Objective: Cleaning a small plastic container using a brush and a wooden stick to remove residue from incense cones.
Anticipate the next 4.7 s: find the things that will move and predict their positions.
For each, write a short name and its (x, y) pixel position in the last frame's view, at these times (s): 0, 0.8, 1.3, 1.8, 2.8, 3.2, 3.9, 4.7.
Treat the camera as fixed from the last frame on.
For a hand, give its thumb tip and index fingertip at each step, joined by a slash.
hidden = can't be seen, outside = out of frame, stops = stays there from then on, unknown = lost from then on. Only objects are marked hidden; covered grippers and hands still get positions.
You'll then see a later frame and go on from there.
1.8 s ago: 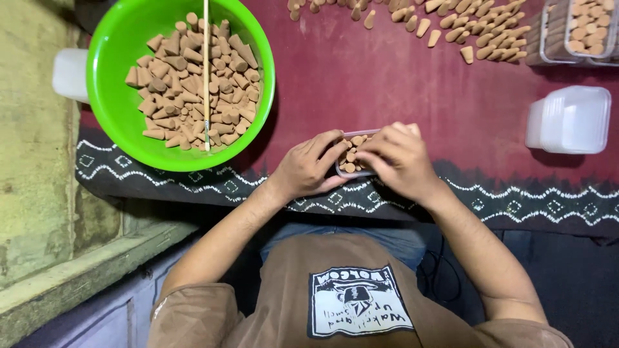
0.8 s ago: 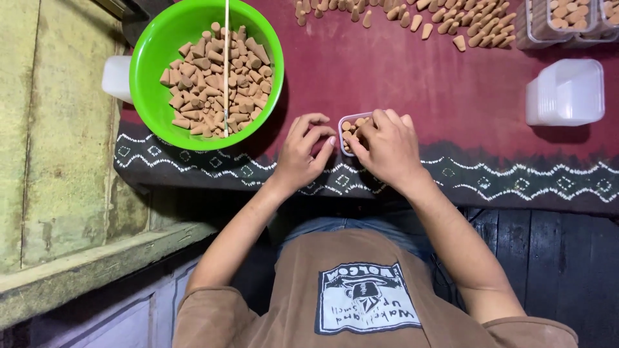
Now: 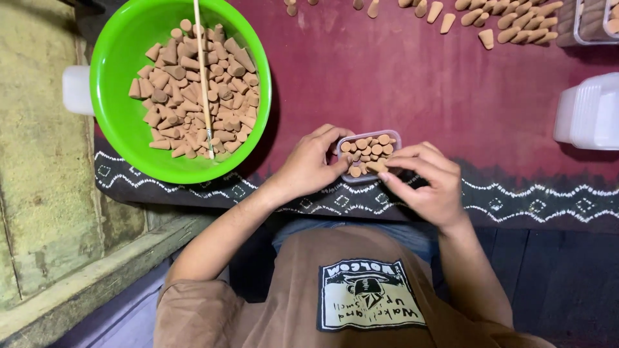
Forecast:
small clear container filled with incense cones: (368, 156) (379, 153) (378, 153) (376, 154) (385, 165) (382, 165) (386, 165) (376, 160)
brown incense cone: (377, 167) (428, 151) (432, 154) (430, 153) (444, 151) (440, 151) (440, 151) (430, 158)
left hand: (348, 157)/(353, 133) (351, 156)/(351, 160) (354, 155)/(347, 161) (353, 148)/(345, 156) (362, 197)/(366, 179) (354, 192)/(364, 177) (358, 201)/(365, 179) (361, 187)/(357, 180)
right hand: (379, 172)/(383, 163) (434, 152)/(442, 148) (436, 155)/(445, 151) (434, 154)/(444, 150) (449, 152)/(450, 146) (444, 152)/(447, 144) (442, 152)/(445, 145) (433, 161)/(435, 156)

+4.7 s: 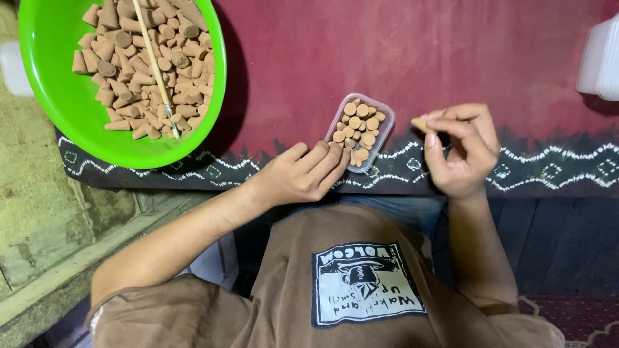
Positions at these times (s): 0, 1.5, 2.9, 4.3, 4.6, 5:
brown incense cone: (423, 125) (362, 149) hidden hidden hidden hidden
left hand: (342, 164)/(339, 155) (336, 153)/(344, 149) (337, 156)/(342, 155) (336, 167)/(342, 156) (325, 131)/(325, 117) outside
right hand: (426, 128)/(429, 122) (363, 154)/(367, 158) (369, 151)/(369, 153) (348, 156)/(357, 156) (401, 110)/(399, 101) (428, 17)/(425, 4)

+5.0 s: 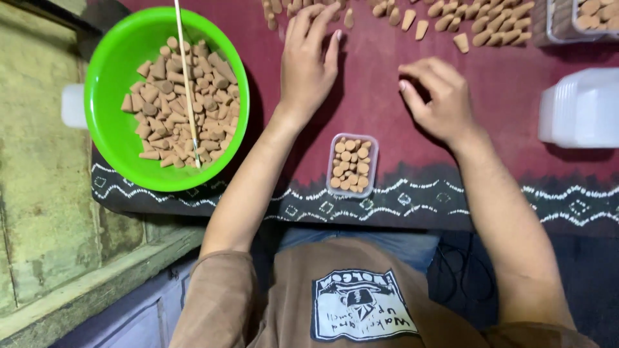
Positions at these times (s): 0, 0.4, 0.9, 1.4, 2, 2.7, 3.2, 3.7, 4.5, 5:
brown incense cone: hidden hidden (349, 37) (357, 92) (363, 103) (373, 97) (376, 125) (353, 143) (347, 149) (350, 153)
left hand: (336, 32)/(337, 5) (361, 18)/outside (350, 51)/(347, 34) (358, 95)/(362, 85) (360, 103)/(368, 91) (359, 99)/(365, 89) (356, 85)/(363, 79) (361, 91)/(366, 81) stops
right hand: (403, 80)/(400, 71) (408, 84)/(404, 77) (406, 85)/(402, 81) (384, 104)/(385, 76) (370, 120)/(370, 97) (382, 101)/(379, 89) (383, 125)/(378, 115) (358, 145)/(356, 141) (351, 155)/(350, 150) (352, 161)/(355, 153)

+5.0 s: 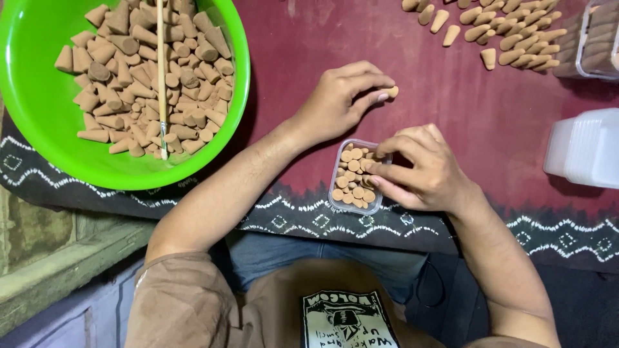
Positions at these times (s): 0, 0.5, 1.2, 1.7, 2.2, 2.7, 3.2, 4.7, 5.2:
brown incense cone: (390, 93) (399, 108) (377, 154) (374, 154) hidden hidden hidden hidden hidden
brown incense cone: hidden hidden hidden hidden (397, 121) (376, 175) (367, 188) (361, 186) hidden
left hand: (391, 94)/(395, 86) (396, 111)/(400, 100) (386, 102)/(388, 92) (386, 98)/(389, 90) (401, 123)/(392, 114) (386, 94)/(382, 107) (386, 93)/(381, 103) (388, 96)/(381, 106) (390, 100)/(384, 106)
right hand: (370, 178)/(375, 169) (401, 115)/(410, 101) (376, 158)/(383, 152) (373, 162)/(391, 161) (401, 124)/(408, 116) (382, 181)/(389, 176) (372, 195)/(373, 190) (358, 190)/(370, 190) (373, 182)/(390, 176)

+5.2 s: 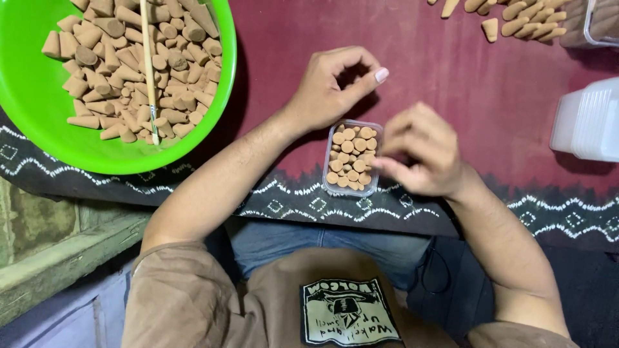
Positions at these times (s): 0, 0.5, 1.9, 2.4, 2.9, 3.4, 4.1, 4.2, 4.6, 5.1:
small clear container filled with incense cones: (353, 158) (353, 159) outside outside stops
empty clear plastic container: hidden hidden outside outside outside outside (331, 129) (340, 135) (340, 135) (334, 109)
long wooden-handled brush: (149, 68) (149, 68) (149, 68) (149, 68) (149, 68) (149, 68) (146, 5) outside (477, 103) (498, 73)
stack of empty plastic containers: (587, 121) (587, 121) (587, 121) (600, 115) outside (610, 120) stops
left hand: (384, 73)/(379, 81) (378, 67)/(376, 62) (372, 60)/(375, 40) (375, 64)/(379, 43) (374, 67)/(375, 46) (372, 78)/(376, 55) (165, 70)/(152, 68) (152, 61)/(140, 63) (331, 129)/(352, 110) (346, 151)/(314, 67)
right hand: (367, 160)/(385, 154) (345, 165)/(354, 123) outside (591, 133)/outside outside outside (331, 156)/(337, 102) (358, 140)/(370, 89) (445, 53)/(417, 71) (558, 33)/(507, 52)

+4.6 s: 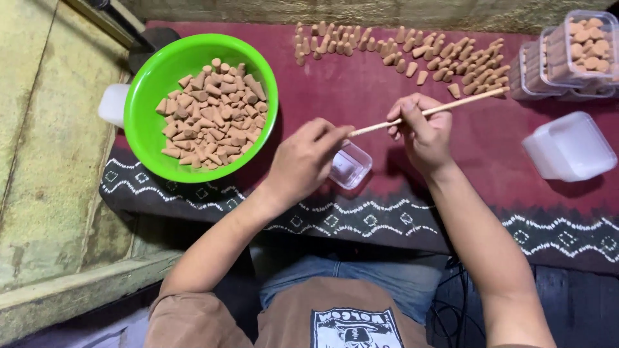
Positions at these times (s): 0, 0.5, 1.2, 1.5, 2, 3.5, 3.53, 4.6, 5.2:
empty clear plastic container: (349, 164) (340, 143) (335, 79) (334, 103) (337, 109) (329, 97) (329, 97) (326, 102) (345, 109)
long wooden-handled brush: (416, 115) (431, 107) (410, 120) (400, 131) (408, 136) (410, 141) (416, 140) (396, 144) (407, 141)
left hand: (335, 148)/(348, 133) (349, 170)/(322, 107) (302, 66)/(335, 45) (300, 67)/(346, 55) (318, 79)/(357, 75) (300, 71)/(337, 61) (299, 71)/(336, 61) (287, 66)/(332, 72) (320, 78)/(353, 92)
right hand: (407, 98)/(393, 112) (479, 84)/(453, 99) (400, 110)/(393, 104) (393, 122)/(387, 122) (398, 123)/(387, 128) (396, 122)/(385, 135) (404, 120)/(392, 131) (385, 129)/(375, 141) (396, 127)/(385, 134)

